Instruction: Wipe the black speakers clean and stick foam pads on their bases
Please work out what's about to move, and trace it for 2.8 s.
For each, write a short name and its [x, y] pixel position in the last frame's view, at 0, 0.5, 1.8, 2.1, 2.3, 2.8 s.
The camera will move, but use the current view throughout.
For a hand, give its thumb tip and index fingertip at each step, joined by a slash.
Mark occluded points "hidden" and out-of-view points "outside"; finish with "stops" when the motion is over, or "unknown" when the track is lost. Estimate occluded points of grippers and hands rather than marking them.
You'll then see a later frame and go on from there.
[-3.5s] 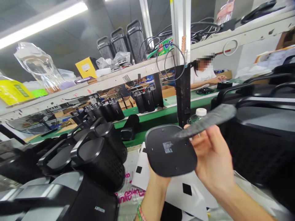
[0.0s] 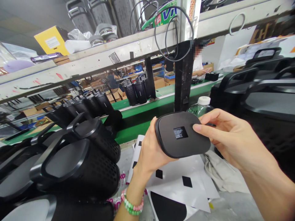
black speaker with handle: [178, 135] [179, 135] [162, 157] [160, 165] [163, 167] [171, 170]
black foam pad: [183, 134] [183, 135] [137, 158] [127, 174] hidden hidden
right hand: [192, 130]/[201, 126] [192, 129]/[200, 125] [189, 175]/[183, 130] [183, 167]/[164, 143] [181, 167]/[162, 153] [220, 172]/[213, 164]

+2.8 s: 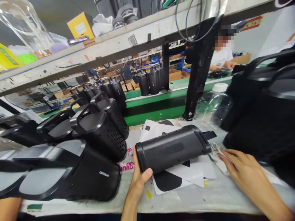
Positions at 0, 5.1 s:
black speaker with handle: [173, 149] [165, 155]
white wiping cloth: [226, 161] [179, 133]
left hand: [147, 166]/[140, 147] [136, 156]/[134, 146]
right hand: [224, 159]/[218, 154] [182, 146]/[176, 143]

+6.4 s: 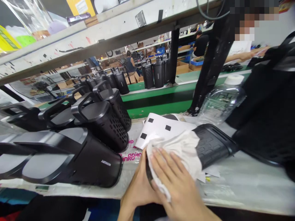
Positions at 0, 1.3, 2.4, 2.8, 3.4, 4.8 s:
black speaker with handle: [196, 152] [176, 159] [186, 161] [187, 160] [207, 152] [197, 140]
white wiping cloth: [177, 157] [201, 132] [187, 156] [263, 166] [264, 111] outside
left hand: [168, 198]/[144, 148] [157, 181]/[141, 145] [160, 185]/[140, 154] [168, 178]/[152, 142] [212, 173]/[172, 124] [193, 157]/[170, 138]
right hand: [161, 177]/[154, 155] [199, 139]/[192, 130] [167, 166]/[159, 148] [256, 151]/[258, 170] [278, 127]/[224, 123] outside/[226, 93]

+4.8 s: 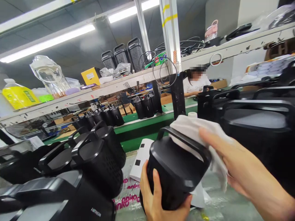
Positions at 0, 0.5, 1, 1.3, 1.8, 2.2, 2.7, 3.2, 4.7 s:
black speaker with handle: [176, 170] [180, 167] [165, 172] [161, 169] [158, 173] [160, 171] [152, 177] [132, 134] [142, 129]
white wiping cloth: [201, 136] [202, 135] [190, 135] [175, 129] [148, 142] [153, 127] [165, 142] [184, 165] [156, 132]
left hand: [180, 190]/[152, 171] [184, 185]/[164, 164] [150, 175]/[158, 154] [162, 179]/[137, 149] [168, 181]/[138, 151] [169, 172]/[141, 146] [163, 213]/[138, 166] [153, 165]/[136, 146] [155, 166]/[151, 158]
right hand: [192, 125]/[178, 133] [187, 131]/[208, 148] [180, 119]/[172, 126] [166, 127]/[160, 128] [156, 140]/[135, 137] [150, 130]/[159, 130] unknown

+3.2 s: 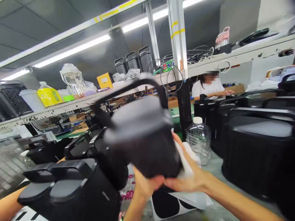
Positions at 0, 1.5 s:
black speaker with handle: [141, 132] [149, 130]
white wiping cloth: [184, 161] [161, 134]
left hand: [157, 160]/[143, 144] [160, 166]/[155, 158]
right hand: [163, 178]/[164, 130] [162, 121]/[160, 122]

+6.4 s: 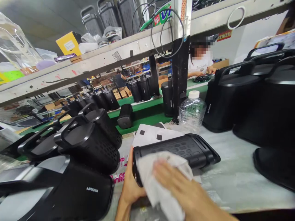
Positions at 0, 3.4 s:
white wiping cloth: [164, 181] [213, 154]
left hand: [151, 179]/[130, 148] [148, 194]/[128, 157]
right hand: [180, 182]/[159, 166] [200, 144]/[203, 148]

